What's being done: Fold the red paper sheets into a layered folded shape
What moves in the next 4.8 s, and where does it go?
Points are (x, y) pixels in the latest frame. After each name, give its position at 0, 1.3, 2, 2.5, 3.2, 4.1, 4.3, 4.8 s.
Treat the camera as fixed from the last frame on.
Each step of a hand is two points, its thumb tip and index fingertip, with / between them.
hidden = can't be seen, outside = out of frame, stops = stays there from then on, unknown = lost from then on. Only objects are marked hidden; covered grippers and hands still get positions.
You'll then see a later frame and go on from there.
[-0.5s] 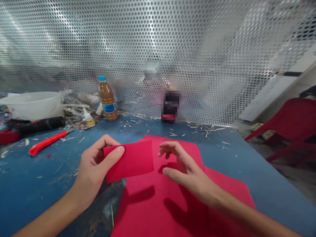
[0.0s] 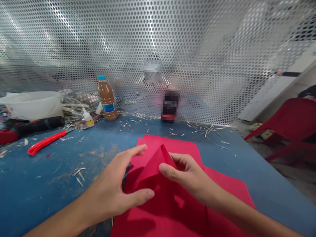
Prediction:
left hand: (149, 188)/(146, 149) (144, 190)/(155, 168) (144, 176)/(150, 161) (143, 176)/(148, 163) (145, 177)/(148, 164) (143, 178)/(147, 164) (143, 178)/(147, 163) (146, 178)/(150, 161)
right hand: (159, 166)/(151, 169) (164, 167)/(157, 153) (163, 173)/(152, 156) (162, 173)/(153, 156) (162, 174)/(154, 158) (166, 175)/(159, 157) stops

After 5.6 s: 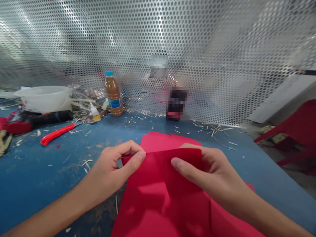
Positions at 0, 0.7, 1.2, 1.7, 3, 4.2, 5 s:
red paper piece: (160, 168) (158, 186) (160, 197) (159, 198) (157, 184) (155, 188) (156, 189)
left hand: (144, 152)/(141, 164) (153, 177)/(151, 185) (152, 192)/(153, 199) (154, 189)/(154, 194) (148, 174)/(152, 170) (147, 178)/(151, 172) (148, 178)/(153, 172)
right hand: (171, 160)/(169, 167) (166, 179)/(160, 180) (171, 196)/(170, 209) (162, 186)/(162, 197) (167, 173)/(166, 175) (162, 179)/(158, 173) (163, 182)/(158, 173)

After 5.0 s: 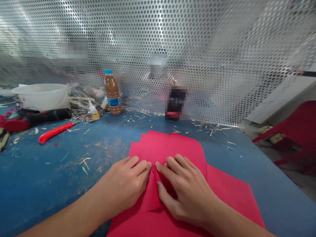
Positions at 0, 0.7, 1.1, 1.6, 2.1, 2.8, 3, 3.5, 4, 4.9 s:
red paper piece: (153, 188) (156, 184) (155, 189) (156, 194) (155, 194) (155, 193) (155, 194) (157, 199) (157, 200) (154, 204)
left hand: (146, 177)/(151, 171) (144, 172)/(147, 171) (148, 176)/(145, 182) (151, 181)/(153, 190) (151, 187)/(154, 191) (157, 179)/(152, 185) (156, 179)/(152, 186) (154, 196)/(152, 200) (157, 193)/(150, 197) (158, 190)/(147, 196)
right hand: (161, 181)/(156, 172) (166, 169)/(166, 171) (163, 180)/(160, 180) (163, 186)/(164, 194) (162, 189)/(163, 195) (158, 182)/(164, 191) (161, 185)/(163, 187) (165, 195)/(163, 197) (164, 193)/(165, 195) (162, 192)/(167, 194)

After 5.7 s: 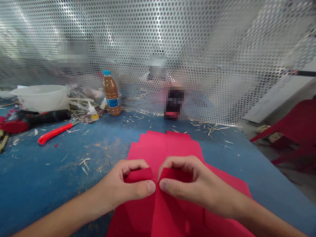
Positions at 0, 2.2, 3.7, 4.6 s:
red paper piece: (148, 197) (118, 141) (151, 177) (146, 182)
red paper rectangle: hidden (195, 136) (186, 140) (186, 140)
left hand: (158, 185)/(146, 188) (120, 124)/(116, 128) (148, 195)/(152, 174) (145, 201)/(150, 161)
right hand: (157, 193)/(163, 188) (200, 125)/(206, 119) (165, 172)/(156, 165) (161, 198)/(146, 190)

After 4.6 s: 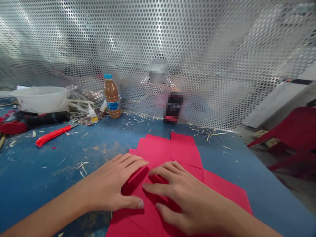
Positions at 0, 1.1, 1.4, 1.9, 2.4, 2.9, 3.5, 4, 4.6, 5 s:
red paper piece: (144, 188) (139, 181) (141, 182) (140, 174) (153, 170) (154, 171) (151, 181) (155, 175) (156, 173) (156, 173)
left hand: (143, 208)/(149, 166) (138, 185)/(144, 168) (137, 182)/(147, 168) (139, 171)/(140, 152) (145, 170)/(142, 153) (149, 171)/(141, 185) (150, 177)/(146, 185) (151, 172)/(144, 185) (150, 173)/(147, 182) (150, 173)/(147, 184)
right hand: (160, 204)/(145, 196) (170, 184)/(177, 190) (165, 181)/(159, 176) (167, 177)/(156, 163) (162, 172)/(171, 176) (158, 172)/(159, 172) (151, 186)/(161, 189) (156, 175)/(162, 183) (157, 171)/(162, 178) (157, 170)/(162, 178)

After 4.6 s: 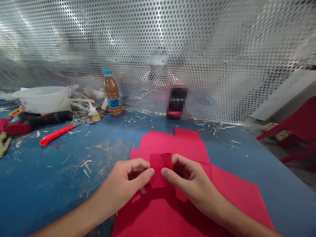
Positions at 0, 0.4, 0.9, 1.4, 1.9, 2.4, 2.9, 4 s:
red paper piece: (161, 170) (161, 171) (161, 171) (161, 171) (161, 170) (161, 172) (156, 167) (156, 165)
left hand: (154, 170)/(152, 180) (154, 170)/(152, 182) (154, 170)/(152, 181) (154, 171)/(151, 181) (155, 173)/(150, 184) (155, 171)/(148, 184) (151, 167)/(146, 178) (152, 168)/(145, 181)
right hand: (162, 168)/(167, 176) (161, 168)/(167, 175) (162, 169)/(166, 175) (161, 167)/(166, 175) (162, 168)/(166, 176) (165, 166)/(172, 177) (162, 168)/(170, 181) (170, 166)/(173, 182)

